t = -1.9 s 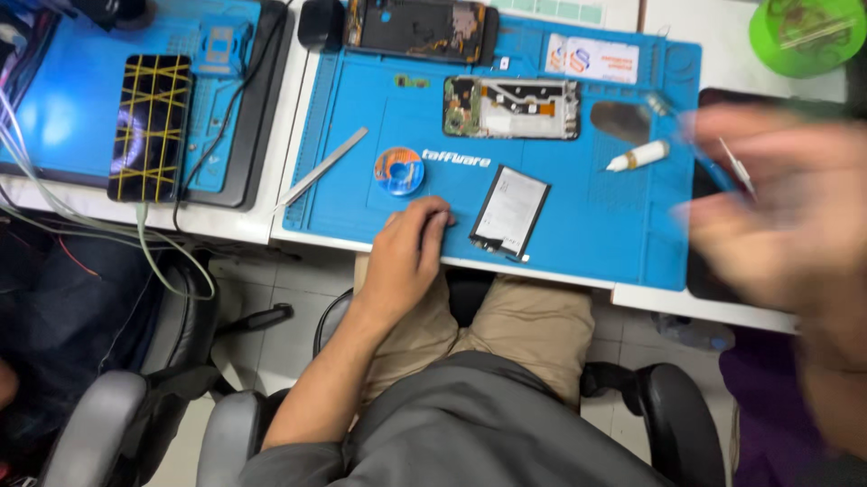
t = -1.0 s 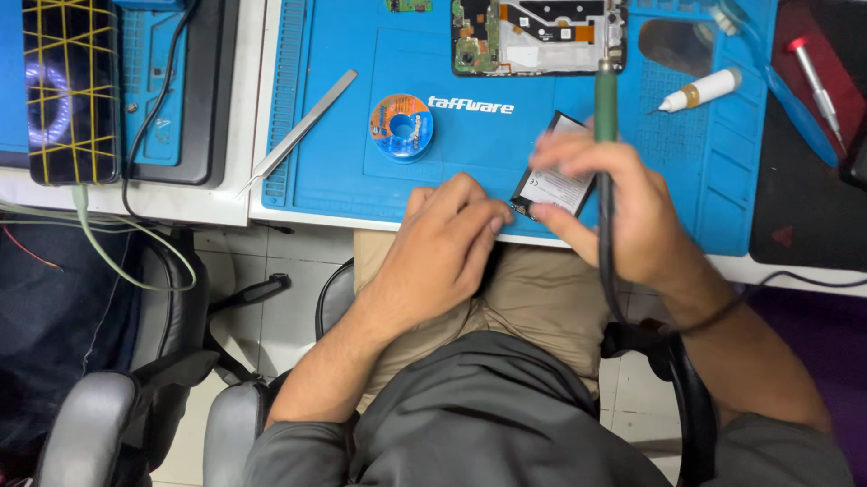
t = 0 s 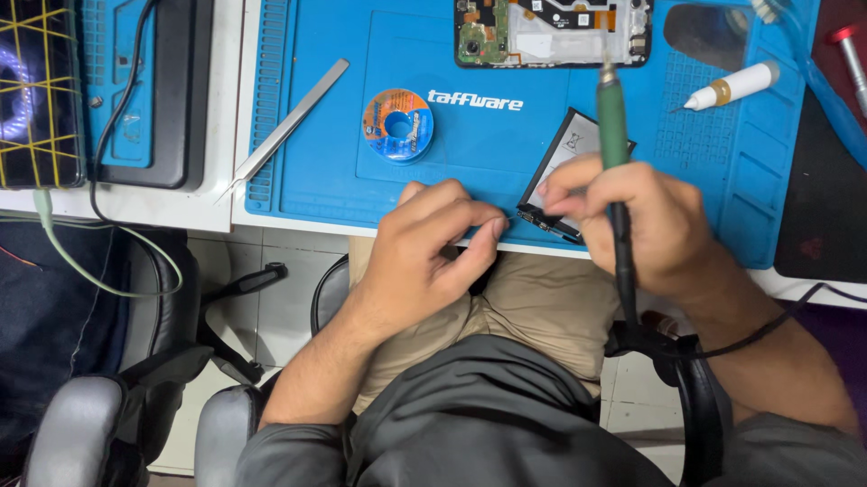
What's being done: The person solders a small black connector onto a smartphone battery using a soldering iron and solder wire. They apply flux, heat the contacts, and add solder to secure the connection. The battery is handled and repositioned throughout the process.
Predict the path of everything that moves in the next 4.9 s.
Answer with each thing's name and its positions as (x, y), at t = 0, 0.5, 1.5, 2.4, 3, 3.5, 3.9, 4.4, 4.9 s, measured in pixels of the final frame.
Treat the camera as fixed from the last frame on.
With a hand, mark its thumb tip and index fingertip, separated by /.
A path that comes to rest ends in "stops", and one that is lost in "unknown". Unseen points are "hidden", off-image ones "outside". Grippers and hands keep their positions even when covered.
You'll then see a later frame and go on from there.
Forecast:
smartphone battery: (569, 169) (573, 196) (618, 147) (611, 173) stops
green-handled soldering iron: (615, 149) (600, 141) (595, 175) (637, 236) (656, 234) (652, 233) (639, 258) (631, 257) (629, 258)
thin solder wire strand: (499, 223) (498, 219) (521, 224) (466, 210) (436, 181) stops
left hand: (497, 230)/(496, 224) (484, 236)/(474, 228) (512, 241)/(512, 227) (466, 222)/(451, 223) (513, 239)/(506, 237) (511, 234)/(506, 230) (516, 229)/(510, 225) stops
right hand: (567, 193)/(592, 191) (609, 233)/(589, 181) (543, 229)/(578, 222) (613, 249)/(638, 231) (613, 240)/(645, 210) (609, 240)/(651, 210) (592, 260)/(636, 228) stops

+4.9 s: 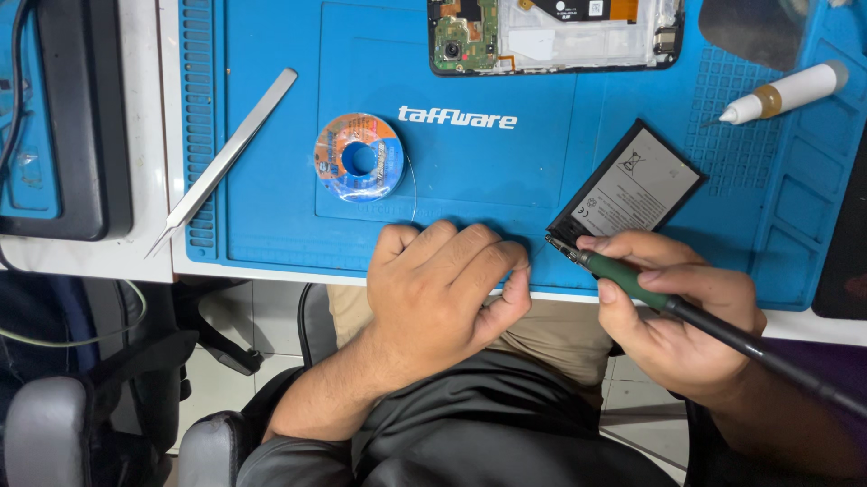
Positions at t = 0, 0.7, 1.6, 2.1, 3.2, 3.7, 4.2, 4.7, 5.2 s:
green-handled soldering iron: (653, 295) (649, 307) (641, 311) stops
right hand: (600, 287)/(655, 264) (593, 294)/(639, 271) (586, 299)/(637, 274) stops

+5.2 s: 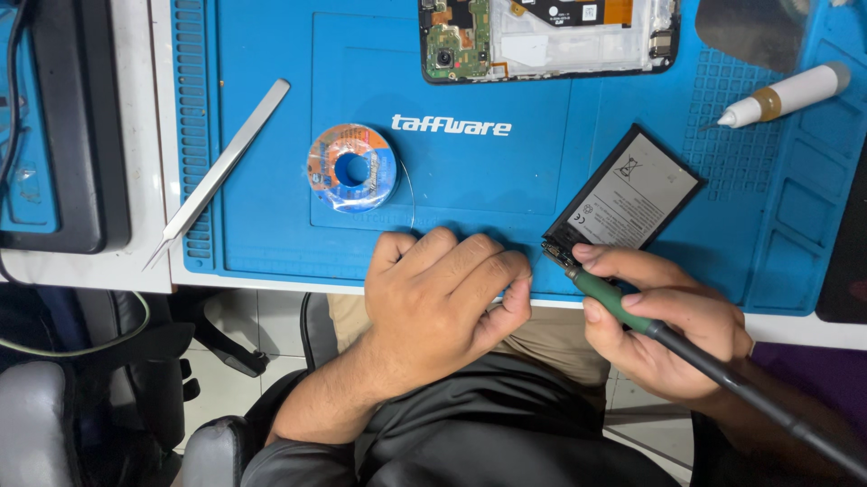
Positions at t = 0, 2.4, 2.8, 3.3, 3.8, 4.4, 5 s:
smartphone battery: (626, 195) (606, 180) (603, 193) (604, 188) (600, 196) (601, 200) (607, 203)
green-handled soldering iron: (641, 319) hidden (802, 156) (665, 177) (666, 177) (672, 181) (834, 218)
blue and orange solder spool: (351, 168) (351, 168) (351, 168) (351, 168) (376, 154) (414, 112) (414, 112)
metal tweezers: (219, 172) (219, 172) (219, 172) (268, 139) (203, 187) (223, 162) (83, 220)
left hand: (523, 271)/(519, 268) (579, 219)/(638, 102) (564, 178)/(607, 102) (284, 160)/(266, 113) (464, 282)/(473, 229) (241, 169)/(212, 86) (123, 199)/(91, 198)

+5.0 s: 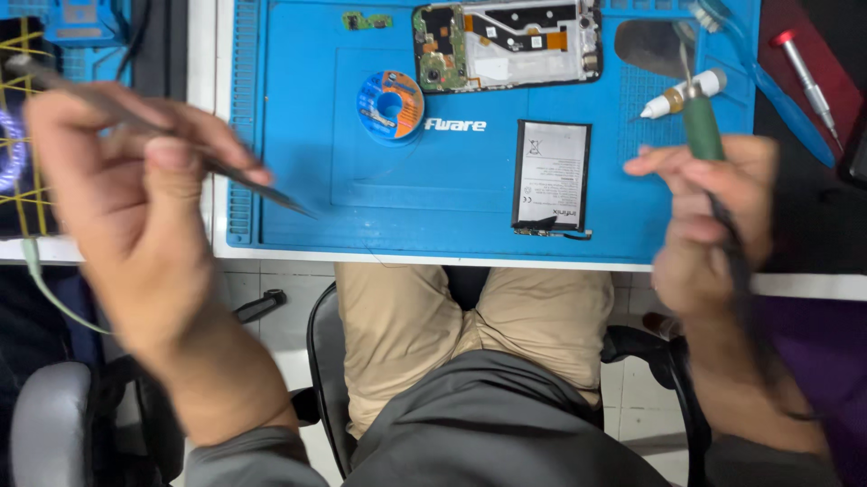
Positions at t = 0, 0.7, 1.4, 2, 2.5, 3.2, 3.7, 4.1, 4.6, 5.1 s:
green-handled soldering iron: (707, 149) (610, 285) (597, 281) stops
metal tweezers: (163, 135) (405, 173) (434, 193) (442, 196) stops
left hand: (188, 130)/(164, 131) (418, 196)/(422, 173) (468, 208)/(438, 191) (472, 211)/(446, 193) stops
right hand: (688, 210)/(674, 166) (591, 299)/(605, 284) (581, 291)/(595, 275) (578, 293)/(593, 275) (578, 295)/(593, 277) stops

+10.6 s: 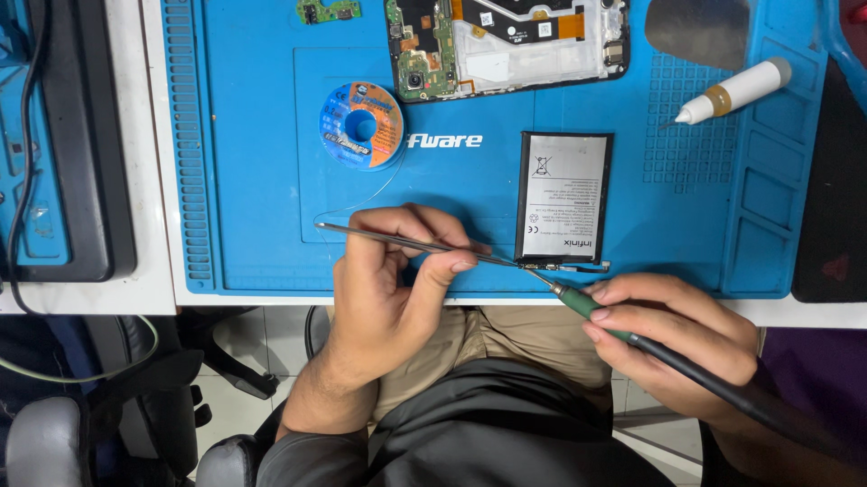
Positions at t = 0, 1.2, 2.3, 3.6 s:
metal tweezers: (416, 245) (415, 244) (404, 245) (392, 225)
left hand: (462, 253)/(426, 230) (461, 250)/(424, 231) (436, 245)/(399, 228) (421, 225)/(383, 214)

